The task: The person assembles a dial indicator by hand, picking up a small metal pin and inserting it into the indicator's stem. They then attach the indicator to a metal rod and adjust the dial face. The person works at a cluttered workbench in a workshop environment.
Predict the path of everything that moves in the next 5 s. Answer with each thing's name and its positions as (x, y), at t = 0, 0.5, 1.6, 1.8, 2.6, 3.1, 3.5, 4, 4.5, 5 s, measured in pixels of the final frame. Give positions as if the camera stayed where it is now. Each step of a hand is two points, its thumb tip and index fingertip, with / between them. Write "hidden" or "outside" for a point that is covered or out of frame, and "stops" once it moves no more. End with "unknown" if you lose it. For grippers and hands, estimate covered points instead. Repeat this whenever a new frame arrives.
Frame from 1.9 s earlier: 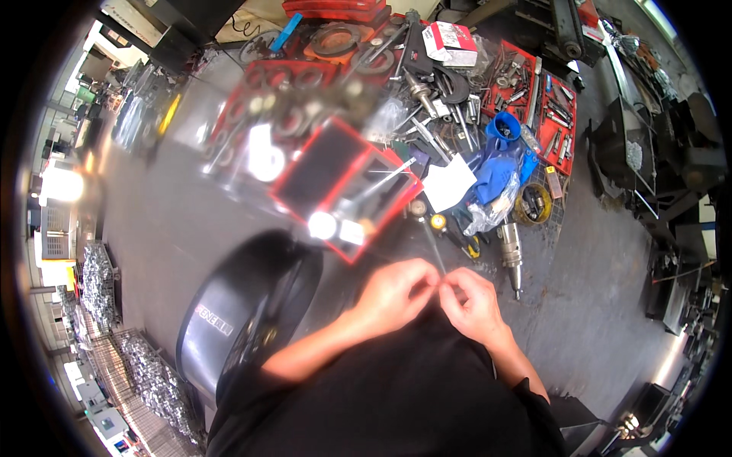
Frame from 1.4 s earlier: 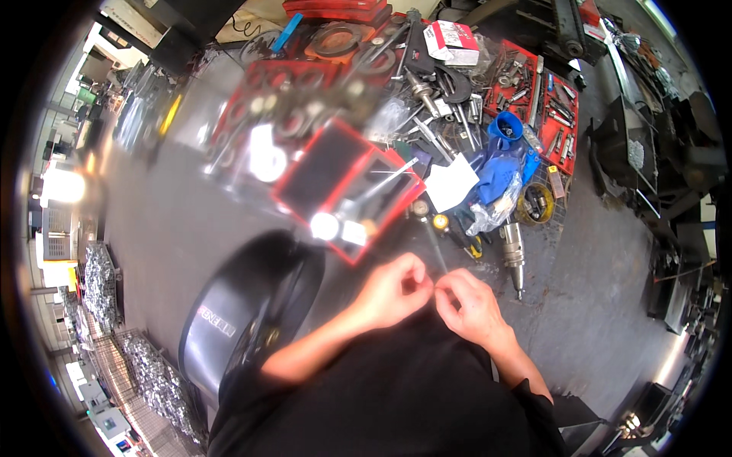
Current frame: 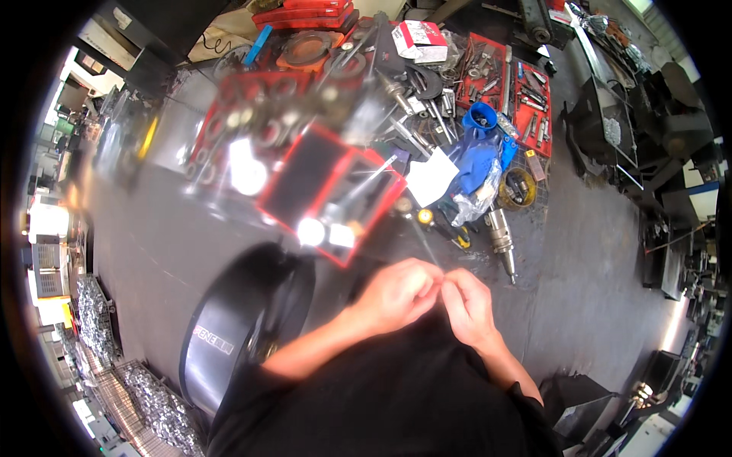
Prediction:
dial bore gauge with long metal stem: (352, 194) (352, 194) (352, 194) (352, 194) (352, 194) (352, 194) (352, 194) (352, 194) (346, 189) (339, 178)
small metal pin: (443, 278) (488, 305) (517, 326) (513, 324) (471, 302) (461, 293) (465, 292) (460, 280) (466, 285) (473, 290)
left hand: (436, 289)/(418, 291) (478, 311)/(467, 316) (508, 326)/(500, 336) (504, 322)/(495, 333) (464, 302)/(446, 310) (452, 298)/(432, 302) (454, 292)/(435, 296) (448, 277)/(436, 276) (368, 176)/(360, 171) (354, 165)/(350, 160)
right hand: (447, 281)/(446, 290) (491, 305)/(488, 310) (521, 322)/(515, 331) (516, 321)/(510, 329) (474, 300)/(472, 305) (463, 294)/(460, 302) (466, 288)/(458, 298) (465, 283)/(456, 277) (449, 318)/(450, 311) (457, 317)/(457, 312)

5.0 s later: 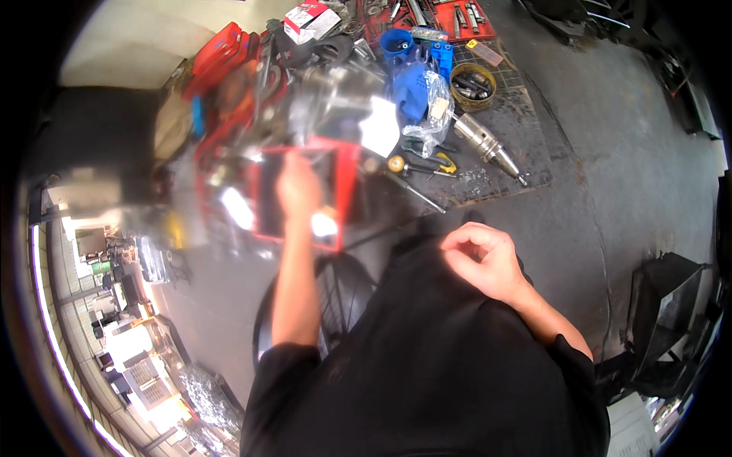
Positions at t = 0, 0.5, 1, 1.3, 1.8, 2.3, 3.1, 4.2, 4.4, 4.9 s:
dial bore gauge with long metal stem: (300, 177) (342, 198) (391, 245) (376, 245) (392, 242) (383, 243) (388, 244) (392, 238) (397, 234) (394, 249)
small metal pin: (444, 218) (451, 221) (443, 240) (436, 232) (439, 230) (407, 224) (396, 228) (403, 221) (409, 216) (416, 234)
left hand: (304, 159)/(301, 157) (343, 197)/(350, 193) (438, 242)/(446, 232) (433, 238)/(434, 235) (434, 235)/(435, 234) (408, 226)/(421, 224) (400, 219)/(391, 216) (405, 211)/(392, 208) (415, 216)/(398, 202) (402, 238)/(409, 218)
right hand: (449, 253)/(445, 248) (456, 225)/(451, 220) (443, 250)/(437, 234) (444, 238)/(439, 224) (449, 233)/(447, 227) (413, 225)/(416, 217) (401, 233)/(409, 227) (411, 221)/(417, 220) (415, 221)/(423, 217) (424, 238)/(433, 233)

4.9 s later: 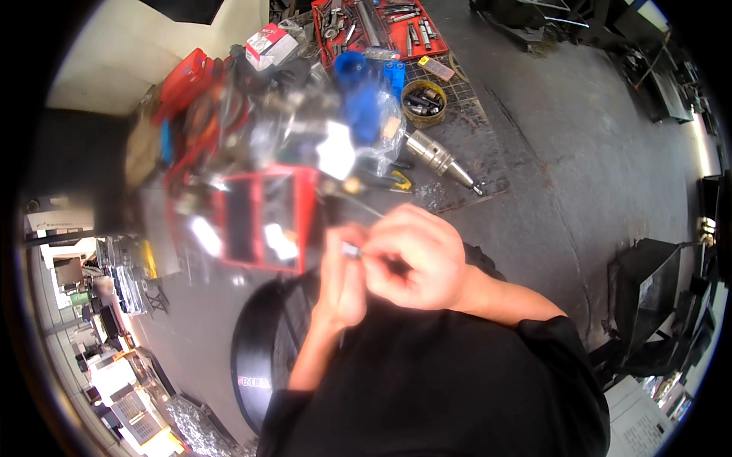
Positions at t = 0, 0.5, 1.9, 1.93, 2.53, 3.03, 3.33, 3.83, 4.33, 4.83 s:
dial bore gauge with long metal stem: (348, 267) (352, 265) (360, 261) stops
small metal pin: (360, 252) (365, 244) (370, 245) (370, 245) (373, 244) stops
left hand: (354, 257)/(360, 237) (358, 257)/(366, 243) (371, 257)/(372, 247) stops
right hand: (369, 255)/(375, 251) (375, 250)/(381, 242) (377, 248)/(378, 241) stops

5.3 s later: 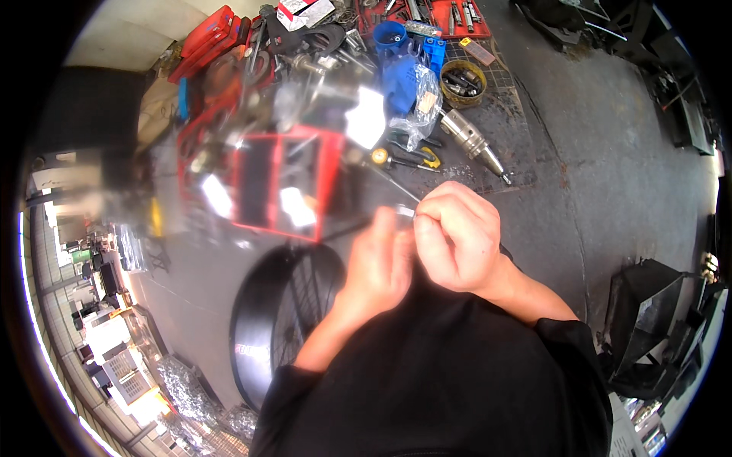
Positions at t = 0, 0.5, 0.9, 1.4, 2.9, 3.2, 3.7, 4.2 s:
dial bore gauge with long metal stem: (396, 233) (395, 236) hidden hidden (358, 251) (336, 270) (316, 263) (289, 261)
small metal pin: (415, 214) (415, 217) (410, 217) (416, 217) (429, 173) (398, 182) hidden hidden
left hand: (409, 230)/(401, 224) (410, 232)/(401, 227) (398, 233)/(399, 217) (402, 232)/(404, 212) (361, 232)/(375, 241) (336, 247)/(353, 255) (314, 244)/(332, 251) (283, 238)/(302, 245)
right hand: (419, 216)/(424, 216) (418, 220)/(424, 220) (416, 219)/(423, 219) (421, 222)/(432, 226) (433, 176)/(435, 173) (401, 181)/(405, 177) (371, 155)/(374, 151) (383, 178)/(387, 176)

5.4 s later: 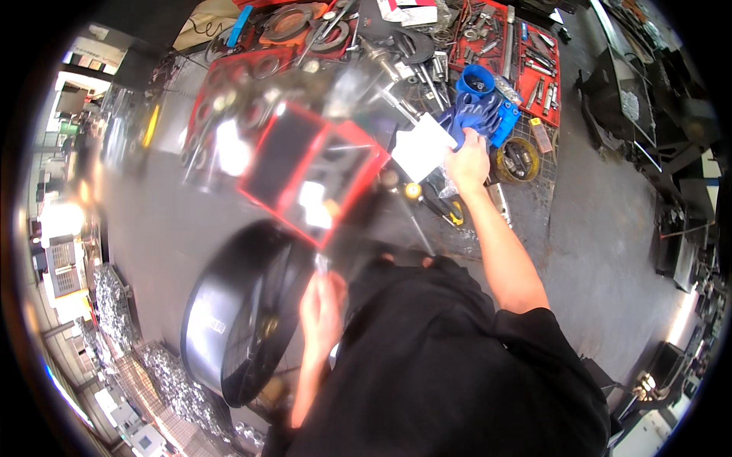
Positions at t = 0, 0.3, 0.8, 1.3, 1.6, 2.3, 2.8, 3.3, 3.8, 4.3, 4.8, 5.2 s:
dial bore gauge with long metal stem: (325, 295) (326, 300) (330, 290) (301, 280) (315, 260) (322, 245) (319, 240) (304, 250) (297, 253) (283, 256) (306, 270) (324, 279)
red foam-lined gauge case: (311, 173) (311, 173) (311, 173) (311, 173) (309, 169) (332, 162) (332, 163) (313, 167) stops
blue bag with white paper sheet: (463, 129) (481, 105) (528, 93) (466, 120) (473, 124) stops
crumpled clear plastic bag: (455, 175) (481, 159) (520, 153) (506, 143) (497, 137) (497, 137) (497, 137) (497, 137) (497, 137) (497, 137) (494, 132) (441, 117)
left hand: (322, 273)/(339, 284) (322, 280)/(339, 289) (322, 267)/(339, 278) (285, 258)/(300, 254) (295, 234)/(303, 233) (319, 213)/(324, 215) (314, 212)/(320, 209) (296, 221)/(306, 225) (292, 223)/(304, 231) (274, 228)/(289, 233) (300, 236)/(315, 255) (326, 248)/(340, 267)
right hand: (449, 145)/(469, 128) (491, 115)/(501, 104) (536, 106)/(543, 96) (468, 119)/(483, 97) (381, 136)/(389, 138) (417, 156)/(419, 153) (417, 162)/(416, 157) (382, 164)/(393, 155) (396, 176)/(405, 169) (448, 219)/(450, 215) (487, 170)/(507, 171) (441, 160)/(442, 142)

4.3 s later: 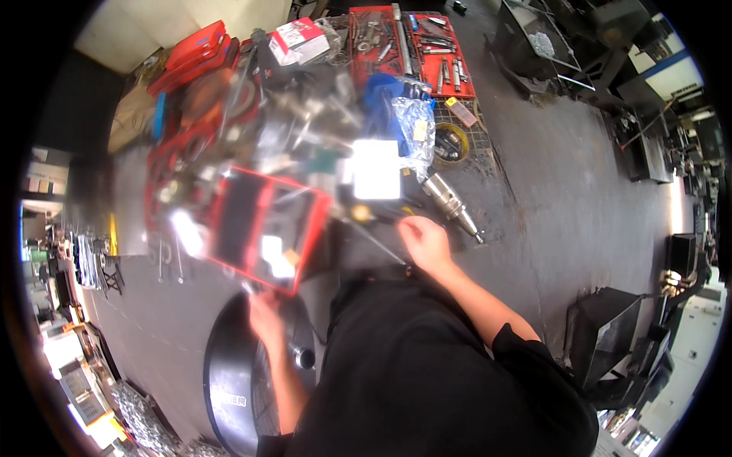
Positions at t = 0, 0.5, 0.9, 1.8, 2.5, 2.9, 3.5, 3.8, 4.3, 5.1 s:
dial bore gauge with long metal stem: (270, 316) (292, 321) (311, 323) (312, 312) (310, 307) (308, 301) (322, 326) (381, 359) (413, 416) outside
crumpled clear plastic bag: (415, 134) (412, 130) (357, 138) (351, 125) (351, 125) (351, 125) (351, 125) (351, 125) hidden hidden
left hand: (251, 294)/(267, 294) (273, 293)/(294, 305) (300, 295)/(321, 307) (305, 291)/(322, 306) (307, 289)/(322, 309) (308, 283)/(316, 306) (313, 306)/(331, 322) (375, 348)/(387, 352) (418, 395)/(413, 394) outside
right hand: (402, 226)/(403, 222) (421, 166)/(441, 159) (374, 176)/(369, 159) (450, 169)/(454, 164) (473, 420)/(423, 445) outside (379, 296)/(377, 296) (383, 336)/(377, 330) (395, 369)/(393, 371) outside

